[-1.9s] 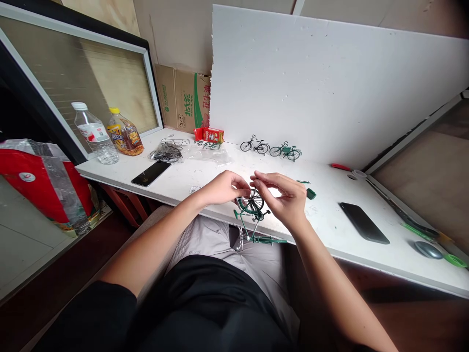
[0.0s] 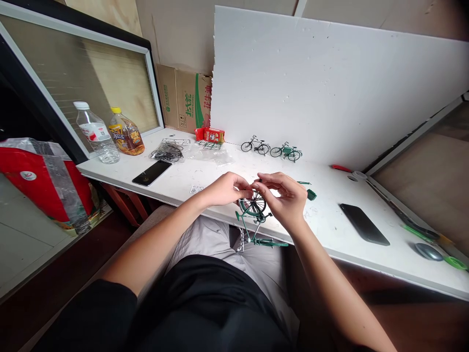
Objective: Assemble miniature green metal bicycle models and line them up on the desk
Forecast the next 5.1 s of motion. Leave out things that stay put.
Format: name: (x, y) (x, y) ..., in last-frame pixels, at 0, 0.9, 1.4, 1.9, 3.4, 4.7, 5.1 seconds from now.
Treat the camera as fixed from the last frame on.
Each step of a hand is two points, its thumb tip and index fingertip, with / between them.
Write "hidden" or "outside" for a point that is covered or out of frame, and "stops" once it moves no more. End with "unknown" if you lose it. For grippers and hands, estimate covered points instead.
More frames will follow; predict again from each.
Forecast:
green miniature bicycle: (254, 221) (254, 218) (256, 219) (256, 220) (259, 208) (247, 180) (248, 179)
small black screwdriver: (257, 187) (261, 185) (260, 186) (259, 187) (255, 182) (255, 176) (257, 173)
left hand: (256, 194)/(254, 198) (252, 191)/(251, 192) (254, 190)/(252, 192) (254, 191)/(253, 193) (254, 181)/(251, 183) (245, 164)/(242, 161) (253, 174)/(246, 164)
right hand: (258, 186)/(258, 178) (267, 178)/(269, 175) (266, 179)/(269, 177) (265, 181)/(268, 180) (263, 186)/(260, 180) (263, 189)/(254, 179) (265, 182)/(260, 176)

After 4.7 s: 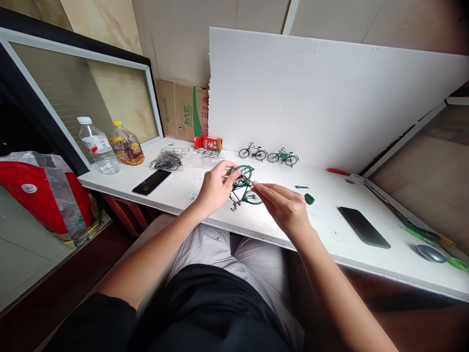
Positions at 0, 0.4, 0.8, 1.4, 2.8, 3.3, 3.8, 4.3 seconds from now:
green miniature bicycle: (244, 187) (245, 186) (241, 176) (245, 173) (244, 173) (244, 175) stops
left hand: (241, 171)/(239, 169) (249, 181)/(243, 171) (240, 177)/(241, 165) stops
right hand: (260, 196)/(250, 186) (261, 189)/(255, 183) (263, 192)/(256, 182) (261, 181)/(254, 195) (255, 188)/(250, 190) (259, 181)/(250, 196) (252, 190)/(247, 195) (257, 184)/(248, 198)

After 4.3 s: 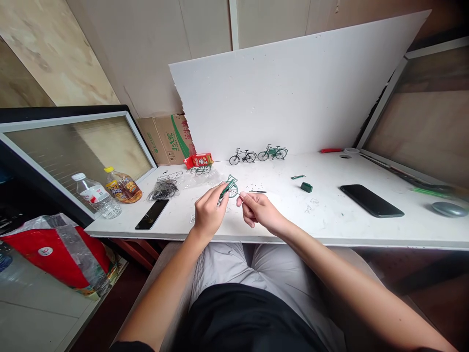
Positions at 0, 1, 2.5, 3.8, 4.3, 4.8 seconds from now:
green miniature bicycle: (229, 188) (230, 188) (229, 188) (229, 202) (235, 211) (235, 213)
small black screwdriver: (239, 196) (237, 198) (238, 192) (262, 173) (256, 179) (255, 181)
left hand: (226, 192)/(229, 184) (226, 192)/(232, 185) (227, 191)/(227, 183) (227, 191)/(222, 181) (234, 199)/(233, 190) (235, 199)/(236, 193)
right hand: (242, 192)/(239, 207) (238, 194)/(246, 214) (240, 195)/(239, 205) (253, 178)/(259, 191) (239, 197)/(256, 193) (238, 199)/(255, 195)

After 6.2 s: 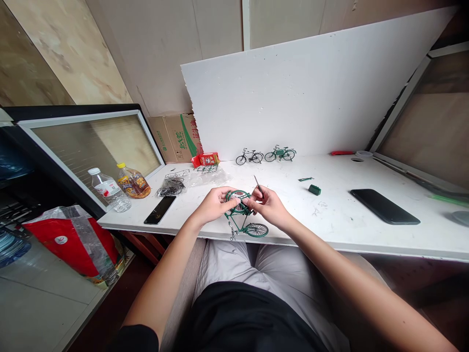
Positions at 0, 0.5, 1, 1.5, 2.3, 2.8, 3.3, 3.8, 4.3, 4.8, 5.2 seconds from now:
green miniature bicycle: (243, 214) (240, 217) (239, 219) (238, 219) (238, 221) (238, 222) (237, 226) (240, 215) (241, 213) (240, 202) (240, 200)
small black screwdriver: (259, 186) (255, 188) (253, 190) (252, 192) (250, 195) (250, 195) (250, 196) (258, 188) (263, 186) (259, 178) (251, 185)
left hand: (243, 200)/(244, 195) (243, 199)/(245, 195) (244, 201)/(246, 196) (244, 202)/(246, 197) (243, 202)/(246, 198) (242, 202)/(246, 198) (245, 202)/(246, 200) (244, 200)/(243, 189) (243, 196)/(243, 188) (238, 188)/(236, 182) (235, 185)/(234, 181)
right hand: (244, 200)/(261, 200) (242, 203)/(258, 202) (241, 204)/(257, 204) (240, 205)/(256, 205) (239, 206)/(254, 208) (240, 206)/(253, 208) (239, 207)/(253, 209) (242, 201)/(258, 203) (245, 198)/(262, 199) (261, 184)/(251, 183) (255, 189)/(250, 187)

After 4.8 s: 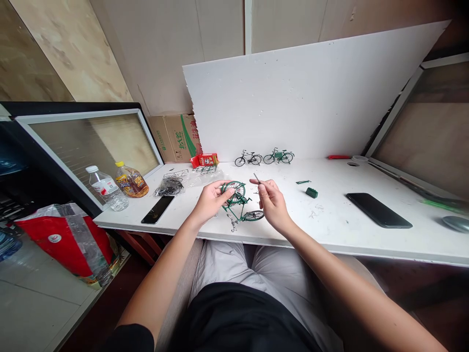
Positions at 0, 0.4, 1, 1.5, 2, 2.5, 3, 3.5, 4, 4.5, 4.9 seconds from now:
green miniature bicycle: (238, 203) (238, 201) (237, 202) (236, 198) (236, 197) (239, 197) (240, 200) (234, 203) (245, 196) (252, 189) (251, 191)
small black screwdriver: (258, 180) (250, 186) (245, 191) (244, 190) (248, 191) (267, 179) (270, 178) (264, 184) (277, 179) (274, 183) (273, 185)
left hand: (237, 189)/(235, 183) (234, 186)/(233, 182) (234, 187)/(233, 183) (237, 193)/(233, 184) (239, 195)/(235, 184) (238, 191)/(232, 180) (237, 189)/(228, 175) (236, 189)/(227, 175) (238, 192)/(233, 181) (248, 198)/(249, 199) (246, 205)/(238, 191)
right hand: (259, 185)/(250, 185) (254, 190)/(248, 188) (250, 195)/(245, 194) (251, 197)/(246, 193) (253, 194)/(247, 194) (269, 180)/(263, 192) (252, 190)/(260, 196) (244, 204)/(261, 198) (251, 192)/(271, 193) (257, 189)/(264, 192) (255, 190)/(262, 194)

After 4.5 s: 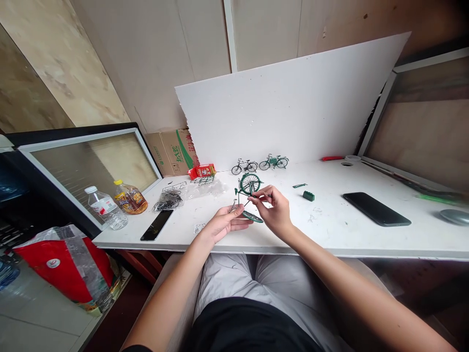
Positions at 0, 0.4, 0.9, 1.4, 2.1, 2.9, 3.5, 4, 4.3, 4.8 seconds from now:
green miniature bicycle: (248, 198) (247, 200) (241, 203) (237, 205) (233, 208) (234, 210) (237, 216) (241, 218) (239, 217) (228, 209)
small black screwdriver: (263, 193) (262, 194) (262, 197) (270, 187) (263, 192) (266, 186) (281, 203) (272, 207) stops
left hand: (244, 207)/(246, 208) (243, 214)/(235, 200) (236, 206)/(232, 201) (231, 204)/(226, 197) (228, 205)/(224, 197) (226, 203)/(220, 194) (231, 209)/(227, 200) (233, 220)/(234, 211) (233, 214)/(234, 215) (222, 203)/(220, 204)
right hand: (252, 197)/(259, 200) (250, 199)/(257, 203) (246, 204)/(254, 203) (254, 198)/(266, 198) (249, 211)/(263, 204) (266, 187)/(263, 200) (280, 200)/(285, 202) (303, 193)/(312, 187) (304, 200)/(306, 192) (294, 204)/(295, 194)

